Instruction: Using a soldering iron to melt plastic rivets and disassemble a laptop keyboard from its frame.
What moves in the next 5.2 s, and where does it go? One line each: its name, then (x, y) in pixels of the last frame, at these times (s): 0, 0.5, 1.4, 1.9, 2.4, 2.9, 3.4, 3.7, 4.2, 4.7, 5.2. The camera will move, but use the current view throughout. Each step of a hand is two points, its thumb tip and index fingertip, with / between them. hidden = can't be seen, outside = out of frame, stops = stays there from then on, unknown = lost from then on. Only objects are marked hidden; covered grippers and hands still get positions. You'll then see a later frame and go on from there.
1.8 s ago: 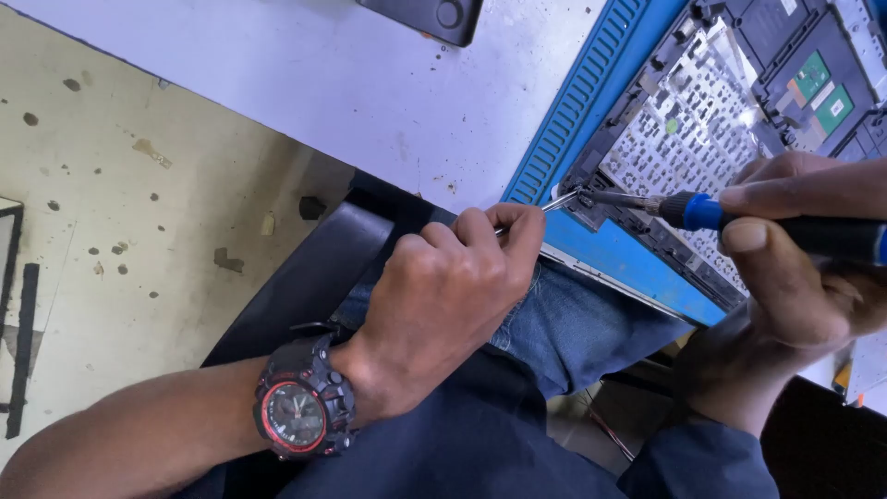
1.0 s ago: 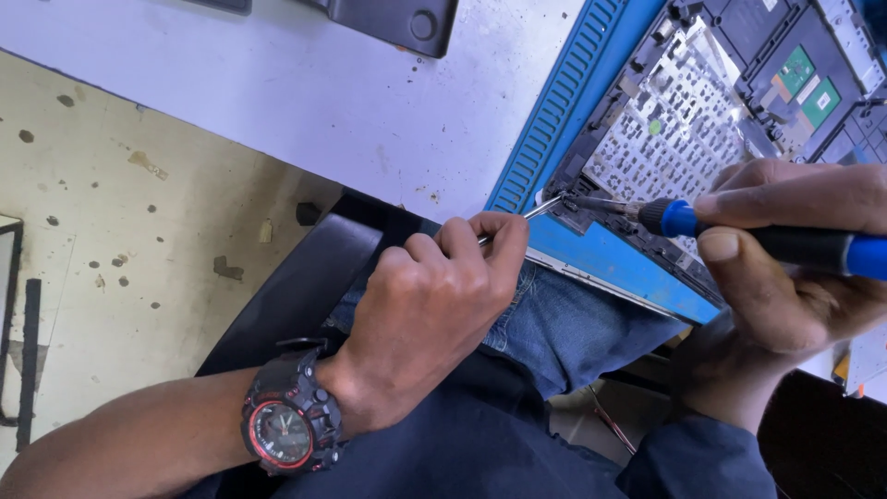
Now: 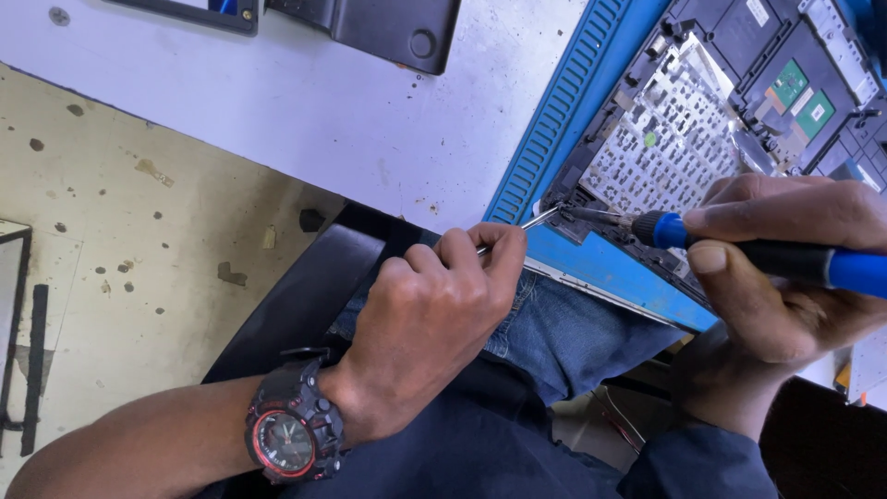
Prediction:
right hand: (695, 241)/(712, 221) (698, 241)/(711, 222) (697, 246)/(702, 218) (697, 248)/(699, 223) (694, 250)/(701, 223) (698, 250)/(702, 218) (697, 251)/(698, 221) (694, 254)/(698, 222) (693, 252)/(697, 225) (691, 252)/(692, 228) (691, 255)/(688, 229)

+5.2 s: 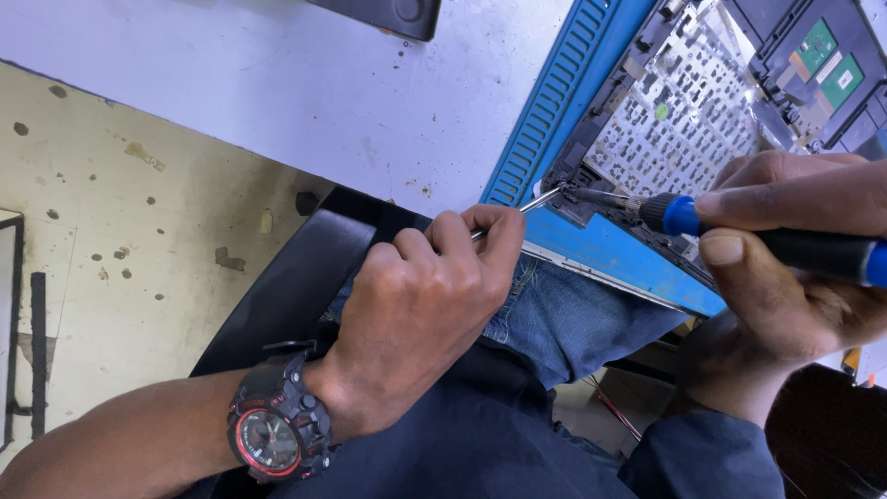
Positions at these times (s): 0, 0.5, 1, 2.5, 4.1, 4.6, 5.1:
blue and black soldering iron: (721, 225) (721, 226) (721, 227) (824, 224) hidden hidden (654, 330)
metal tweezers: (517, 212) (516, 213) (518, 213) (518, 215) (498, 166) (501, 157) (503, 153)
left hand: (475, 207)/(459, 230) (475, 207)/(458, 233) (480, 210)/(459, 230) (480, 212)/(457, 232) (504, 159)/(478, 147) (514, 151)/(480, 144) (511, 158)/(474, 152)
right hand: (707, 237)/(704, 208) (707, 240)/(702, 208) (708, 241)/(703, 208) outside/(865, 225) unknown

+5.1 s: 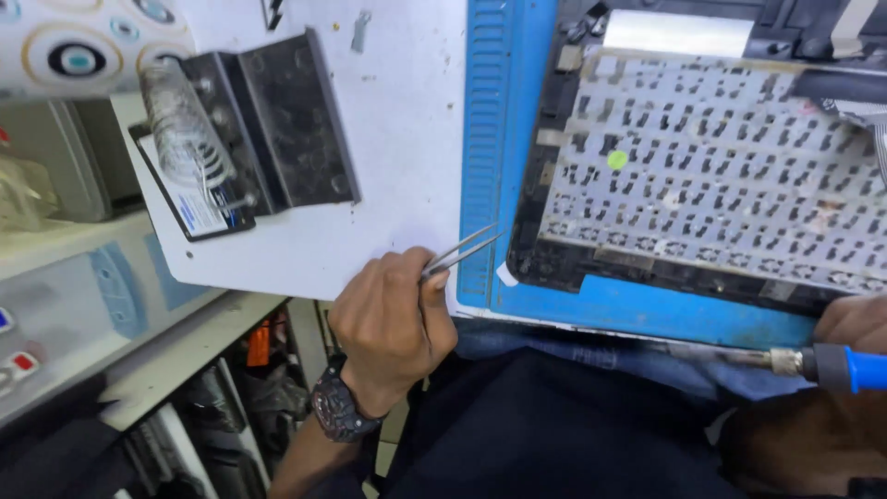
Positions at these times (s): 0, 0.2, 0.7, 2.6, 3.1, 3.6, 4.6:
blue and black soldering iron: (826, 366) (807, 369) (779, 329) hidden (674, 425) (737, 386) (695, 379)
metal tweezers: (446, 259) (463, 382) (509, 407) hidden hidden (527, 397) (521, 388)
left hand: (435, 276)/(432, 259) (434, 407)/(440, 376) (487, 391)/(483, 397) unknown
right hand: (836, 345)/(846, 373) (874, 424)/(816, 387) (838, 372)/(818, 314) (731, 437)/(731, 446) (751, 451)/(740, 454) (778, 351)/(711, 397) (724, 432)/(747, 383)

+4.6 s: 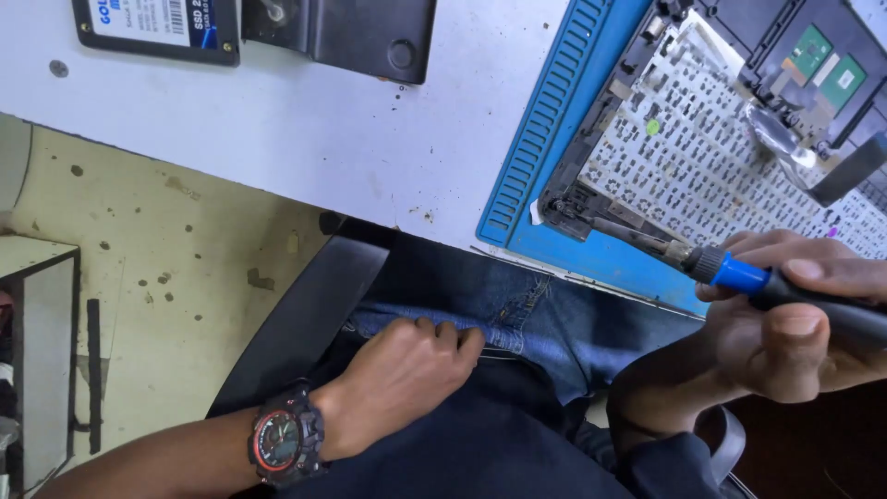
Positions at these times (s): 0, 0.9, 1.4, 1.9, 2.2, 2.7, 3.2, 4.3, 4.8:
blue and black soldering iron: (755, 280) (734, 249) (724, 237) (712, 241) (711, 233) (713, 244) stops
left hand: (443, 343)/(445, 360) (446, 348)/(441, 366) (444, 351)/(445, 365) (447, 355)/(447, 368) (447, 354)/(447, 365) (437, 355)/(439, 370) (439, 357)/(440, 372) (442, 364)/(441, 377) (443, 366)/(441, 378)
right hand: (797, 309)/(796, 277) (754, 260)/(759, 231) (738, 241)/(743, 209) (708, 246)/(720, 210) (706, 237)/(723, 210) (716, 248)/(731, 223) (718, 245)/(733, 216) (729, 252)/(734, 222) (733, 258)/(731, 227)

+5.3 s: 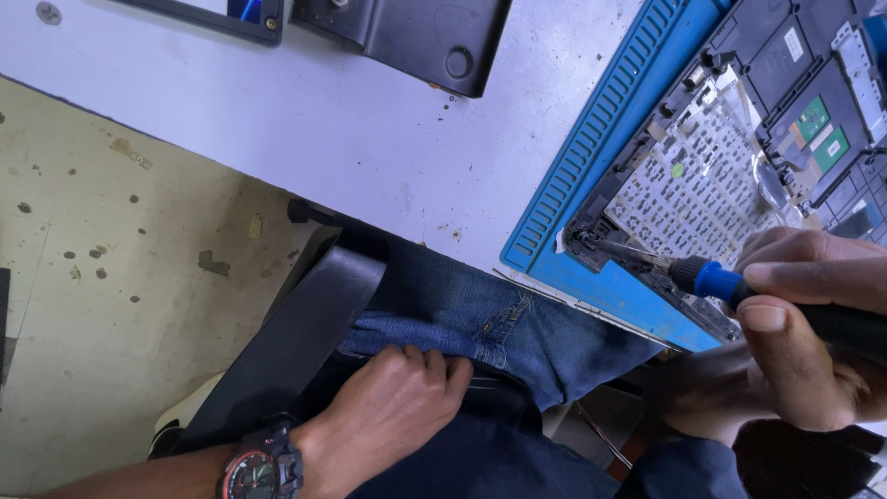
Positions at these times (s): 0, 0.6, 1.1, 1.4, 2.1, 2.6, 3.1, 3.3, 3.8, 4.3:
right hand: (757, 304)/(763, 273) (759, 305)/(761, 273) (762, 304)/(763, 276) (756, 304)/(757, 275) (765, 298)/(764, 273) (772, 307)/(766, 277) (764, 297)/(768, 273) (764, 309)/(770, 280) (780, 310)/(774, 287) (778, 312)/(773, 286)

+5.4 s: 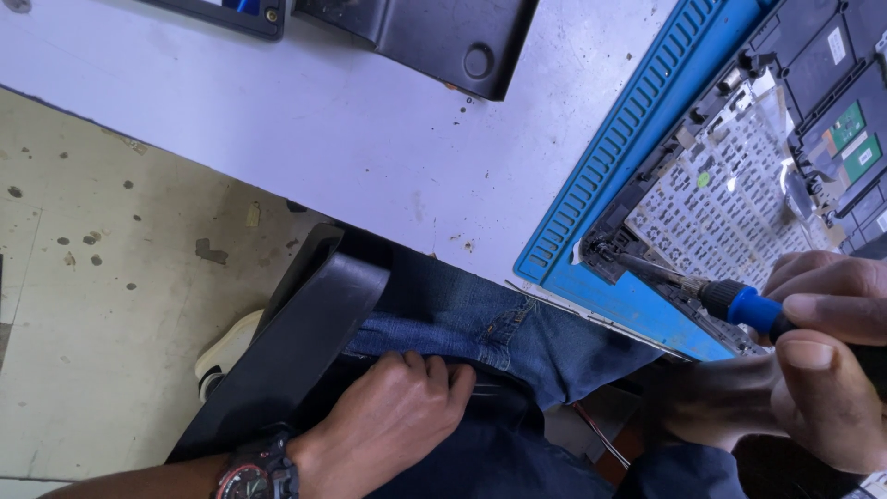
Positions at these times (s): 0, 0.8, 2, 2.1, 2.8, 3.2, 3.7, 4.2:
blue and black soldering iron: (759, 313) (760, 314) (757, 315) (756, 315) (757, 314) (776, 326) outside outside
metal tweezers: (478, 390) (479, 389) (477, 388) (477, 388) (478, 388) (477, 387) (482, 386) (543, 420)
left hand: (437, 383)/(433, 396) (438, 384)/(435, 395) (436, 382)/(431, 397) (438, 382)/(435, 394) (439, 381)/(433, 395) (437, 380)/(432, 392) (469, 396)/(450, 387) (546, 431)/(507, 416)
right hand: (798, 339)/(798, 310) (810, 337)/(801, 311) (799, 341)/(793, 312) (803, 342)/(798, 311) (802, 339)/(796, 310) (825, 368)/(828, 322) outside outside/(886, 367)

